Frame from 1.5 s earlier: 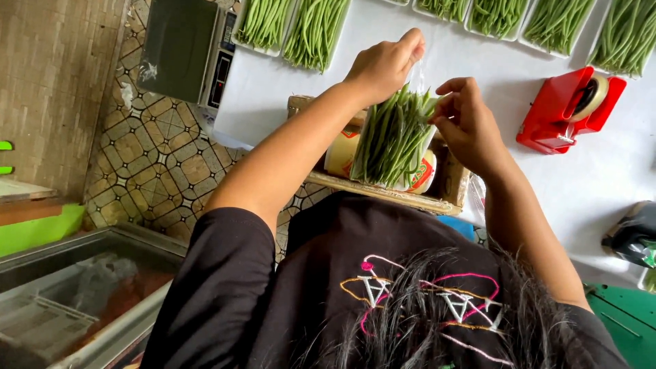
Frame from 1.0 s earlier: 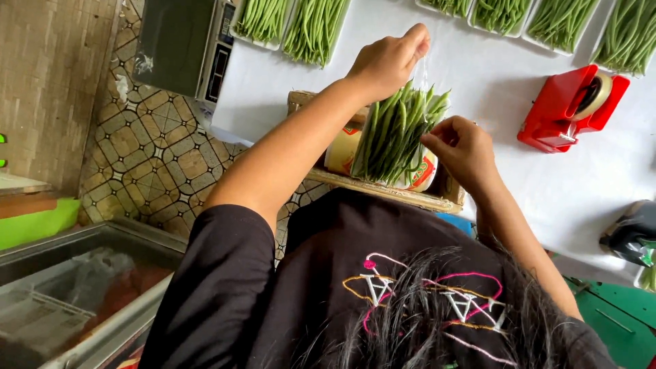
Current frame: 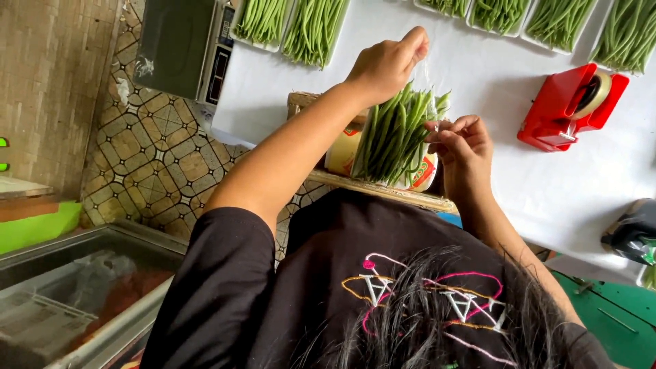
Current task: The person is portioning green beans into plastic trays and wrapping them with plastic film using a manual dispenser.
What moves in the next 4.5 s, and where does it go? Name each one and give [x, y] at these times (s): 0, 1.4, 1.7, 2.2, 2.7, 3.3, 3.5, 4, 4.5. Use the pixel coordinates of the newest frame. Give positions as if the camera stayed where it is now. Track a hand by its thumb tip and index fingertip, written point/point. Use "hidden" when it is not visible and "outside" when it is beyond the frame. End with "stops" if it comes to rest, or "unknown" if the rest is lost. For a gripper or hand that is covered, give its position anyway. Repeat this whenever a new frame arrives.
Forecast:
right hand: [442, 134]/[454, 133] [451, 133]/[459, 109] [444, 126]/[456, 111] [445, 120]/[453, 112] [444, 116]/[453, 107] [442, 117]/[450, 114] [451, 110]/[454, 116] [484, 93]/[482, 100] [446, 104]/[443, 100]

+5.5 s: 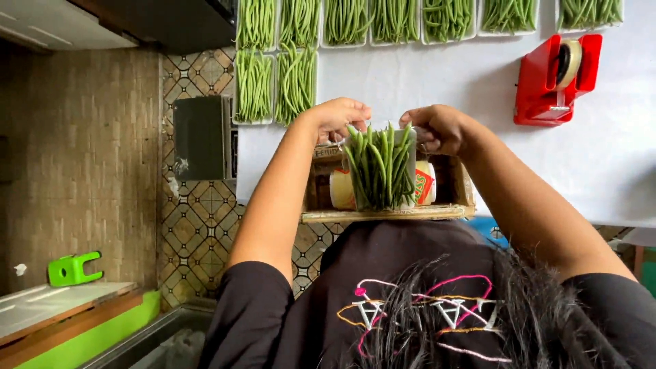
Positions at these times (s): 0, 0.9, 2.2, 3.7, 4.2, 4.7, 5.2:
white tray of green beans: [381, 167] [389, 169] [388, 155] [408, 220] [419, 253] [410, 268] [408, 268]
yellow roll of plastic film: [382, 187] [382, 187] [382, 187] [391, 186] [393, 201] [399, 191] [401, 190]
left hand: [368, 113]/[369, 118] [371, 134]/[374, 123] [340, 125]/[372, 114] [366, 185]/[378, 199] [368, 212]/[381, 220] [371, 232]/[370, 234] [404, 245]/[403, 243]
right hand: [408, 122]/[404, 124] [419, 137]/[405, 133] [418, 125]/[404, 120] [405, 188]/[445, 182] [435, 213]/[431, 216] [432, 235]/[423, 235] [433, 234]/[425, 234]

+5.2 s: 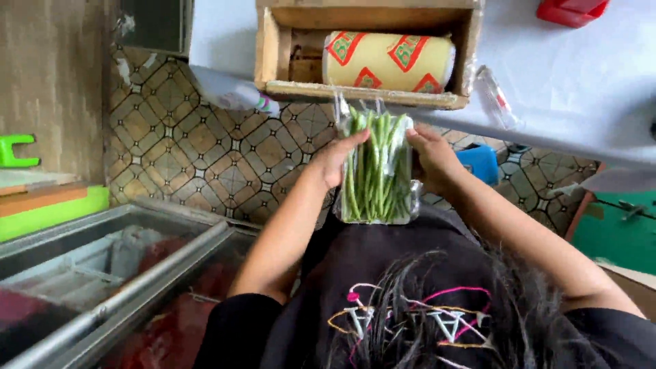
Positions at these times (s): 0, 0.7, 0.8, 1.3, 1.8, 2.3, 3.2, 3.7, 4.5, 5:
white tray of green beans: [376, 166] [372, 170] [374, 171] [375, 171] [373, 174] [373, 172] [377, 179] [405, 183] [428, 178] [432, 173]
clear and red utility knife: [498, 97] [528, 70] [500, 57] [353, 91] [446, 101] [524, 110] [516, 85] stops
left hand: [378, 132]/[376, 139] [361, 138]/[365, 139] [365, 136]/[359, 138] [366, 135]/[371, 134] [365, 140]/[370, 136] [358, 141]/[358, 141] [354, 150]/[356, 142] [391, 151]/[388, 133] [410, 89]/[416, 109] [389, 108]/[393, 94]
right hand: [410, 133]/[401, 135] [534, 100]/[534, 76] [513, 88]/[508, 58] [376, 97]/[364, 85] [385, 100]/[370, 90] [547, 113]/[533, 108] [405, 113]/[386, 130] [461, 108]/[446, 125] [489, 107]/[459, 107] [499, 111]/[476, 107]

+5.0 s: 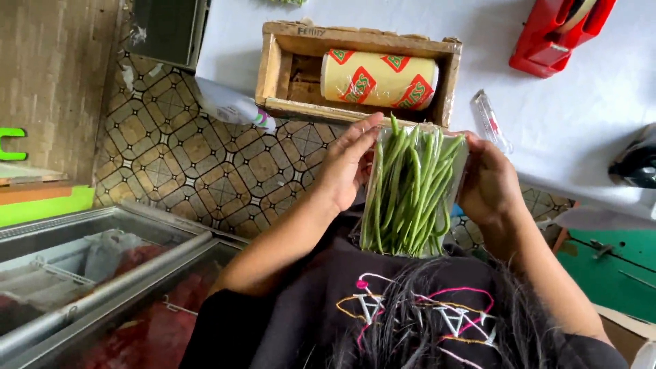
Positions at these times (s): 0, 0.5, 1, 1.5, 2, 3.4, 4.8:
white tray of green beans: [411, 191] [415, 187] [412, 163] [387, 109] [354, 76] [352, 83] [360, 98]
left hand: [375, 128]/[380, 117] [386, 120]/[404, 122] [394, 118]/[399, 97] [367, 63]/[372, 45] [326, 32]/[334, 28] [330, 38]/[332, 22] [335, 48]/[344, 32]
right hand: [472, 140]/[452, 135] [474, 145]/[463, 134] [505, 138]/[472, 127] [448, 92]/[443, 102] [414, 99]/[414, 105] [431, 41]/[429, 44] [406, 30]/[394, 36]

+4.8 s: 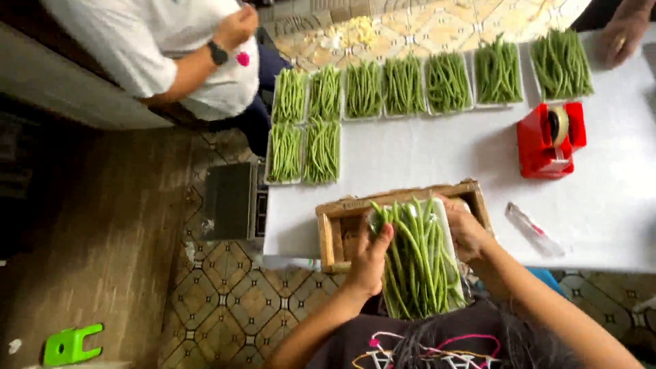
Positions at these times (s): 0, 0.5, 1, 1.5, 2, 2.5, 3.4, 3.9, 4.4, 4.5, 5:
white tray of green beans: [418, 258] [411, 256] [409, 257] [378, 213] [372, 211] [371, 219] [370, 220] [368, 221] [368, 226] [366, 224] [365, 220]
left hand: [389, 231]/[389, 213] [386, 225]/[391, 218] [382, 239]/[379, 208] [353, 196]/[330, 178] [348, 193]/[322, 175] [340, 195]/[329, 181] [342, 196]/[333, 183] [334, 200]/[328, 181] [341, 206]/[330, 185] [340, 209]/[344, 190] [335, 210]/[335, 190]
right hand: [433, 196]/[426, 202] [440, 202]/[432, 204] [449, 207]/[431, 206] [445, 226]/[440, 223] [438, 219]/[438, 221] [433, 220]/[437, 229] [424, 235]/[429, 240] [433, 226]/[435, 234] [416, 254]/[424, 253] [413, 253]/[424, 252] [420, 224]/[433, 236]

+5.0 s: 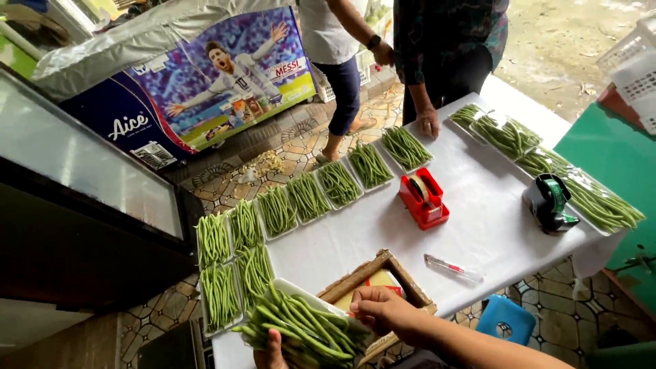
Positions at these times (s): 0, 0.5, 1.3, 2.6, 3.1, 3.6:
white tray of green beans: [303, 326] [308, 330] [314, 327] [309, 316] [325, 313] [319, 288]
left hand: [273, 330]/[271, 309] [278, 335]/[279, 304] [283, 319]/[286, 305] [277, 311]/[283, 289] [285, 301]/[298, 288] [300, 292]/[302, 284]
right hand: [350, 307]/[364, 313] [355, 298]/[367, 307] [357, 306]/[364, 311] [350, 300]/[353, 312] [345, 308]/[351, 307] [361, 269]/[339, 268]

